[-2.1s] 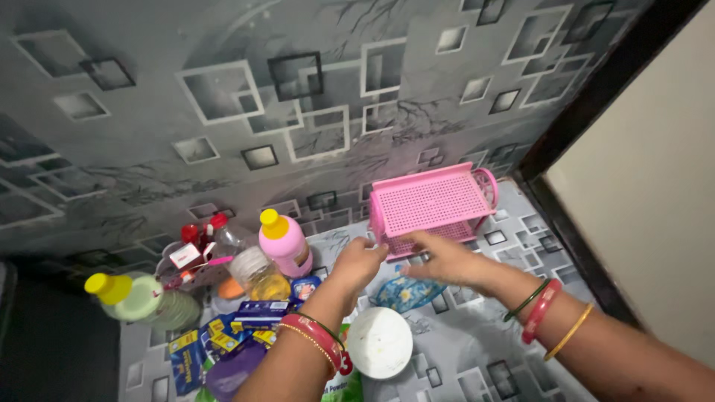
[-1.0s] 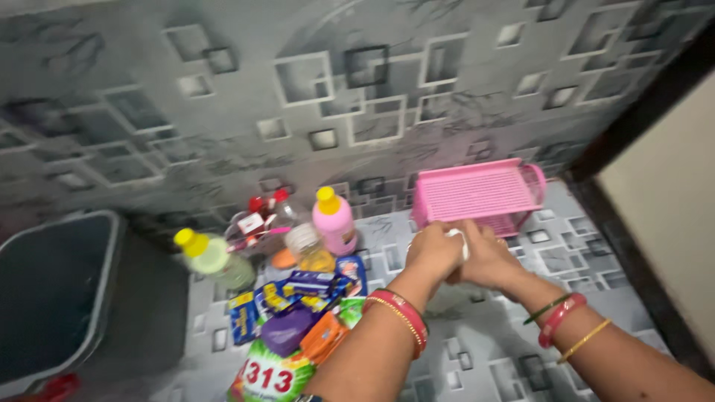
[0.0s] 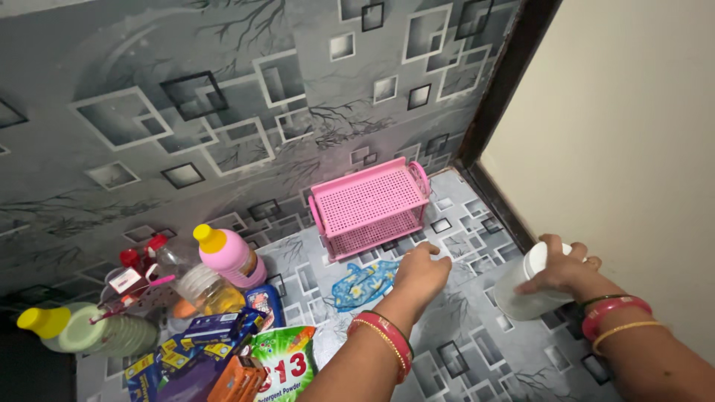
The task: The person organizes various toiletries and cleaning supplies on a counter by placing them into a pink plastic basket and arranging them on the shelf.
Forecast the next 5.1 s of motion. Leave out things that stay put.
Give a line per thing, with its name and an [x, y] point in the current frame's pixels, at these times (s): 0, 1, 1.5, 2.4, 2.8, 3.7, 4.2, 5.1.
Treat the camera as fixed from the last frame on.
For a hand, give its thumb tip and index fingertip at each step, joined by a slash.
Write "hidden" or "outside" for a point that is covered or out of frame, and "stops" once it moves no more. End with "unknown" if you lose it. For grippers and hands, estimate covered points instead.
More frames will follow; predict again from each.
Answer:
white lidded plastic jar: [534, 284] [398, 263] stops
blue patterned cloth: [363, 284] [360, 284] [354, 294] [334, 232] [333, 223] [364, 198] [317, 226] [364, 212]
pink plastic rack: [370, 207] [370, 207] [370, 207] [351, 207] [328, 216] [334, 220] [345, 214] [337, 218]
left hand: [448, 261]/[436, 251] [324, 256]/[326, 232] [322, 254]/[328, 230] [326, 257]/[325, 255] [302, 257]/[303, 246] [318, 265]/[277, 200] [311, 261]/[282, 201] [316, 263]/[284, 203]
right hand: [521, 293]/[543, 238] [386, 284]/[378, 277] [370, 288]/[369, 277] [383, 204]/[371, 206] [380, 216]/[374, 203] [373, 224]/[372, 216] [320, 260]/[313, 241] [384, 229]/[382, 219]

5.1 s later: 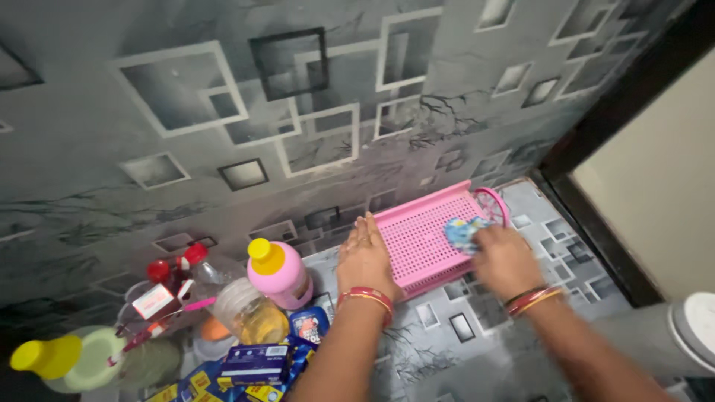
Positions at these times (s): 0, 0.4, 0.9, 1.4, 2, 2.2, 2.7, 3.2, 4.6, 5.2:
blue patterned cloth: [464, 233] [423, 287] hidden hidden [420, 227] [398, 231] [440, 215] [459, 237] [407, 246] [406, 244]
pink plastic rack: [430, 238] [434, 232] [440, 235] [445, 234] [445, 234] [441, 235] [439, 235] [434, 239] [441, 232] [442, 227]
left hand: [400, 293]/[364, 214] [405, 295]/[365, 215] [405, 292]/[369, 213] [397, 279]/[370, 214] [394, 283]/[368, 214] [395, 278]/[366, 211] [403, 288]/[364, 213] [403, 292]/[365, 213] [406, 278]/[368, 205] [410, 290]/[370, 206]
right hand: [480, 255]/[477, 242] [412, 305]/[411, 286] [461, 273]/[459, 264] [474, 285]/[458, 269] [439, 246]/[427, 219] [394, 263]/[380, 243] [445, 240]/[434, 225] [492, 246]/[478, 235] [403, 279]/[388, 265] [412, 277]/[394, 267]

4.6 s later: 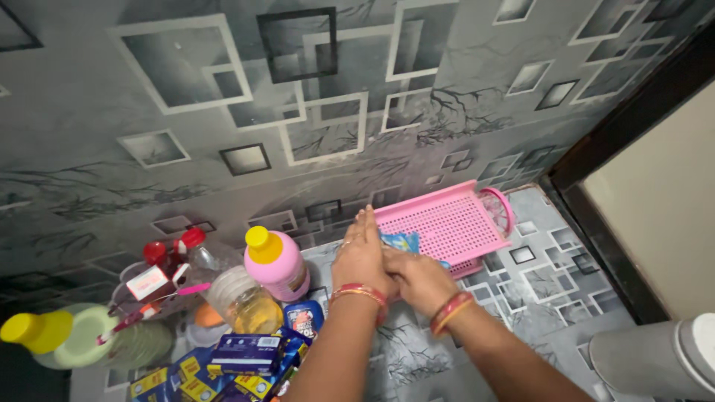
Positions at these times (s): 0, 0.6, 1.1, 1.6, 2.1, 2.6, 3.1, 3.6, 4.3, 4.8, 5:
blue patterned cloth: [402, 243] [401, 242] [558, 268] [566, 281] [536, 286] [422, 289] [467, 313] [527, 345] [497, 338] stops
pink plastic rack: [438, 231] [439, 226] [423, 229] stops
blue and yellow soap packet: [246, 353] [246, 353] [246, 353] [246, 353] [246, 353] [246, 353] [246, 353] [246, 353] [227, 354] [209, 355] [208, 361]
left hand: [399, 276]/[364, 200] [402, 288]/[366, 201] [421, 277]/[401, 209] [539, 309]/[506, 269] [493, 259]/[499, 235] [376, 298]/[388, 259] [377, 300]/[387, 262] [394, 298]/[412, 250] [273, 314]/[264, 307] [271, 343]/[245, 323] [273, 339]/[268, 316]
right hand: [396, 277]/[382, 262] [406, 276]/[388, 264] [572, 246]/[564, 235] [571, 241]/[552, 250] [534, 270]/[528, 264] [413, 269]/[412, 259] [461, 286]/[450, 280] [506, 324]/[504, 312] [312, 335]/[315, 304] [270, 386]/[261, 327] [292, 372]/[283, 323]

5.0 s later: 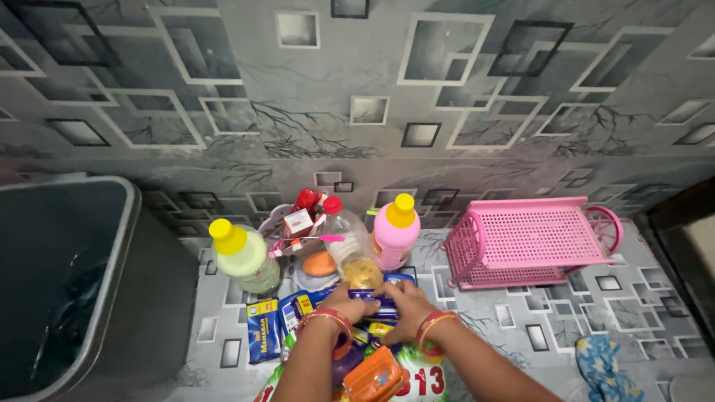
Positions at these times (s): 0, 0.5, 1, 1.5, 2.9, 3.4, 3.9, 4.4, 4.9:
pink bottle with yellow cap: [395, 231] [395, 239] [402, 245] [380, 241] [382, 227] stops
clear bottle with red cap: [351, 246] [353, 242] [351, 254] [335, 247] [344, 228] [349, 232] [340, 234] [345, 244] [345, 244]
blue and yellow soap packet: hidden [396, 319] [396, 319] [396, 319] [396, 319] [396, 319] [396, 319] [407, 302] [496, 312]
left hand: [380, 305]/[367, 285] [374, 252]/[328, 229] [367, 257]/[328, 227] [346, 247]/[312, 224] [358, 220]/[339, 203] [361, 233]/[330, 209] [370, 260]/[358, 244] [402, 300]/[384, 299] [493, 308]/[487, 307]
right hand: [382, 341]/[379, 296] [386, 233]/[406, 204] [399, 235]/[405, 221] [376, 232]/[377, 217] [384, 207]/[388, 187] [385, 206]/[390, 187] [402, 242]/[415, 210] [403, 317]/[418, 287] [544, 300]/[541, 308]

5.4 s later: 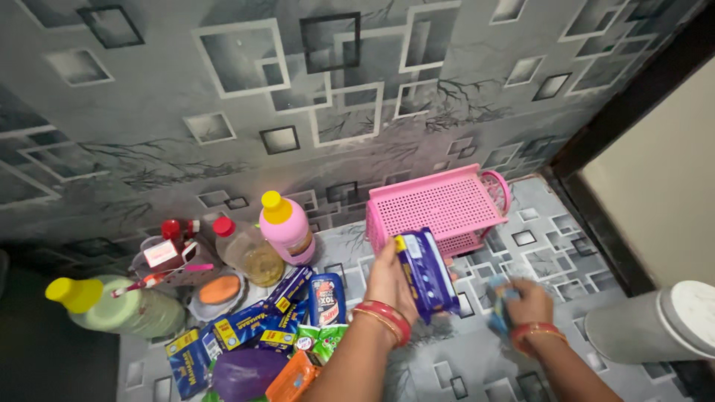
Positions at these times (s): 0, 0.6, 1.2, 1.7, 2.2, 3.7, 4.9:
blue patterned cloth: [499, 307] [457, 284] [412, 172] [483, 258] [448, 285] [425, 272] [362, 282]
blue and yellow soap packet: [426, 272] [428, 251] [399, 195] [420, 214] [420, 228] [378, 204] [378, 204]
blue and yellow soap packet: [290, 290] [290, 290] [290, 290] [290, 290] [290, 290] [290, 290] [302, 265]
left hand: [389, 238]/[434, 244] [411, 215]/[434, 208] [398, 190]/[408, 188] [400, 196]/[413, 197] [424, 246]/[421, 233] [340, 256]/[346, 241] [300, 276]/[293, 283]
right hand: [507, 294]/[503, 282] [443, 198]/[431, 179] [430, 254]/[404, 209] [482, 213]/[480, 220] [450, 245]/[443, 248] [429, 258]/[421, 237] [373, 250]/[379, 241]

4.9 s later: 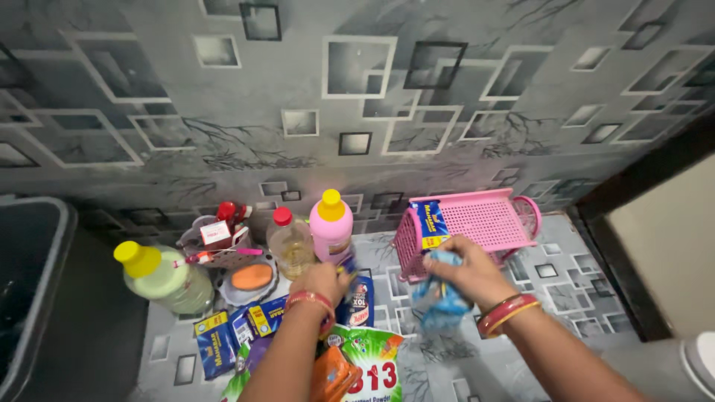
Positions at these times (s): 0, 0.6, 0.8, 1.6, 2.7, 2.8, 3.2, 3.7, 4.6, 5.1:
blue patterned cloth: [440, 294] [559, 199] [659, 233] [703, 288] [513, 267] [506, 258] [491, 244] [479, 275] [507, 255] [397, 295]
blue and yellow soap packet: [345, 268] [554, 267] [622, 281] [630, 244] [491, 239] [489, 230] [466, 222] stops
left hand: [344, 278]/[334, 283] [529, 246]/[521, 258] [562, 275]/[542, 233] [553, 216]/[645, 216] [455, 276]/[437, 244] [436, 281]/[423, 242] [422, 274]/[418, 234] [419, 267]/[416, 237] [420, 257]/[412, 231] [342, 278]/[334, 282]
right hand: [428, 265]/[433, 257] [577, 190]/[552, 189] [652, 178]/[620, 203] [672, 324]/[684, 234] [499, 246]/[500, 229] [493, 238]/[494, 220] [481, 235]/[481, 218] [471, 254]/[469, 224] [512, 261]/[509, 236] [388, 275]/[392, 264]

